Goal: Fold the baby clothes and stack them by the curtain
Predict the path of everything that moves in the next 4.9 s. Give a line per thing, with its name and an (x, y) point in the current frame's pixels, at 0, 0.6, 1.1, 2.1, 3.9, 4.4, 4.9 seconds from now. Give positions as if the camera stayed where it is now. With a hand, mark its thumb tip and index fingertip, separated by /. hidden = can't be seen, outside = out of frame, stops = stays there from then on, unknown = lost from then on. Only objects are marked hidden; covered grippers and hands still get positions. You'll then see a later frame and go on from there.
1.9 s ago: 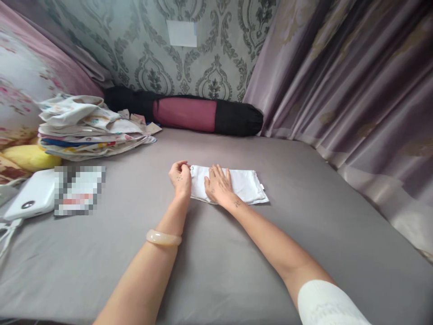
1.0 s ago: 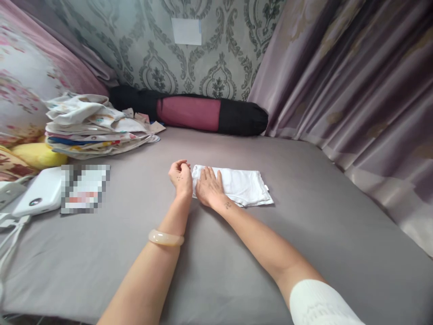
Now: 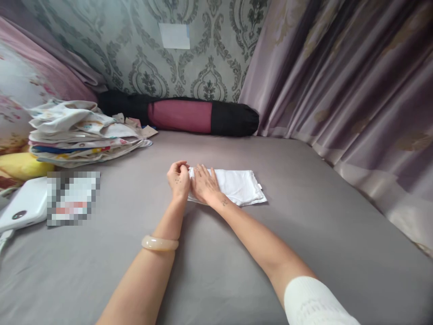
folded white baby garment: (226, 186) (221, 187) (221, 187) (223, 188) (232, 183) (289, 188) (338, 192)
left hand: (184, 167)/(188, 163) (207, 180)/(213, 172) (215, 182)/(216, 174) (203, 176)/(201, 169) (217, 167)/(208, 167) (279, 175)/(269, 176) (315, 183)/(307, 186)
right hand: (193, 177)/(195, 168) (212, 178)/(211, 170) (220, 178)/(222, 169) (245, 173)/(244, 168) (267, 185)/(266, 184) (320, 185)/(318, 185) unknown

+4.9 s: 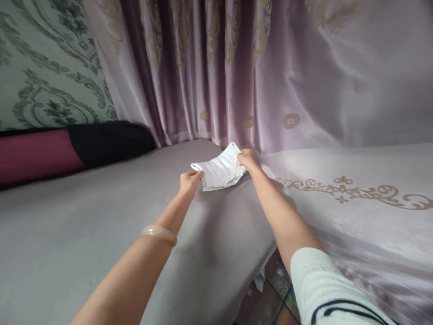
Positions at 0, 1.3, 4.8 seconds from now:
folded white baby garment: (221, 170) (225, 167) (179, 180)
left hand: (204, 171)/(202, 175) (211, 175)/(205, 173) unknown

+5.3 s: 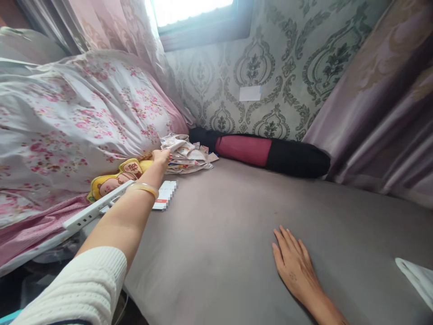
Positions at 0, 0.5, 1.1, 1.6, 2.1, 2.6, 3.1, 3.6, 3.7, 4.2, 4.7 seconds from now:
lion-print long-sleeved baby shirt: (175, 144) (177, 145) (195, 145) (212, 165) (233, 191) (262, 226) (270, 218) (276, 227) (276, 228) (282, 235) (281, 230)
left hand: (173, 146)/(171, 149) (172, 141)/(172, 143) (186, 134)/(194, 129) unknown
right hand: (275, 246)/(275, 231) (275, 247)/(274, 231) (275, 246)/(274, 231) (276, 246)/(274, 232) (294, 242)/(282, 229) (286, 237)/(282, 237) (343, 231)/(341, 229) (330, 234)/(328, 244) (329, 238)/(325, 239) (300, 234)/(297, 227) (310, 229)/(305, 228)

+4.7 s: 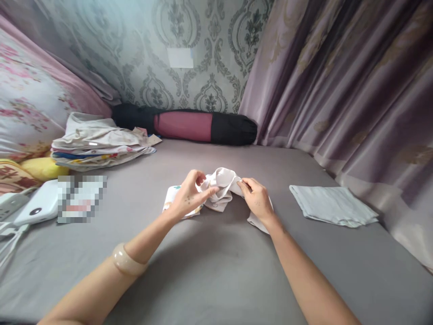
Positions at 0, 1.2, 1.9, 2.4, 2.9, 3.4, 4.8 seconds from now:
lion-print long-sleeved baby shirt: (219, 190) (215, 203) (210, 156) (212, 162) (211, 140) (214, 176) (215, 139)
left hand: (215, 188)/(205, 182) (163, 166)/(166, 167) (140, 83)/(147, 87) (167, 96)/(168, 99) (167, 96)/(166, 99) (175, 115)/(169, 118) (171, 101)/(170, 104)
right hand: (239, 183)/(238, 183) (269, 182)/(259, 185) (284, 110)/(275, 113) (252, 115)/(248, 120) (260, 108)/(256, 112) (255, 121)/(251, 130) (260, 108)/(256, 114)

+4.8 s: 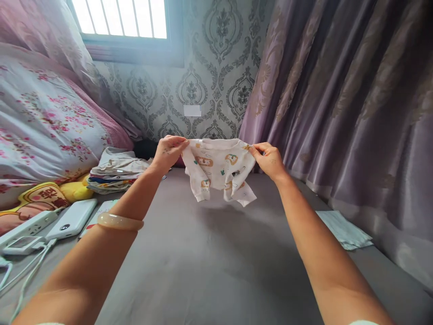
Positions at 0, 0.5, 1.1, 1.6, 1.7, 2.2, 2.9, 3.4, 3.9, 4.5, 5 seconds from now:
lion-print long-sleeved baby shirt: (218, 167) (214, 181) (211, 190) (205, 228) (208, 228) (212, 226) (211, 221) stops
left hand: (191, 143)/(189, 144) (188, 145)/(187, 148) (170, 154)/(174, 152) (169, 166)/(174, 167) (178, 174)/(181, 177) (191, 183)/(192, 186) (193, 183)/(193, 184) (197, 187)/(198, 186) (211, 194)/(210, 190) (215, 195)/(216, 189) (235, 204)/(234, 197)
right hand: (247, 147)/(246, 150) (245, 147)/(244, 151) (255, 163)/(251, 158) (246, 175)/(243, 174) (242, 181)/(240, 181) (236, 189)/(236, 188) (230, 190)/(230, 190) (227, 190)/(226, 189) (224, 189)/(224, 189) (243, 199)/(247, 207) unknown

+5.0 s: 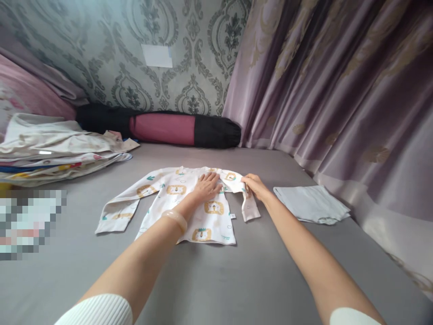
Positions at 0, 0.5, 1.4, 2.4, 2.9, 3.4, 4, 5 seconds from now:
left hand: (221, 186)/(220, 177) (223, 187)/(220, 176) (218, 184)/(216, 174) (136, 186)/(135, 188) (150, 182)/(148, 183) unknown

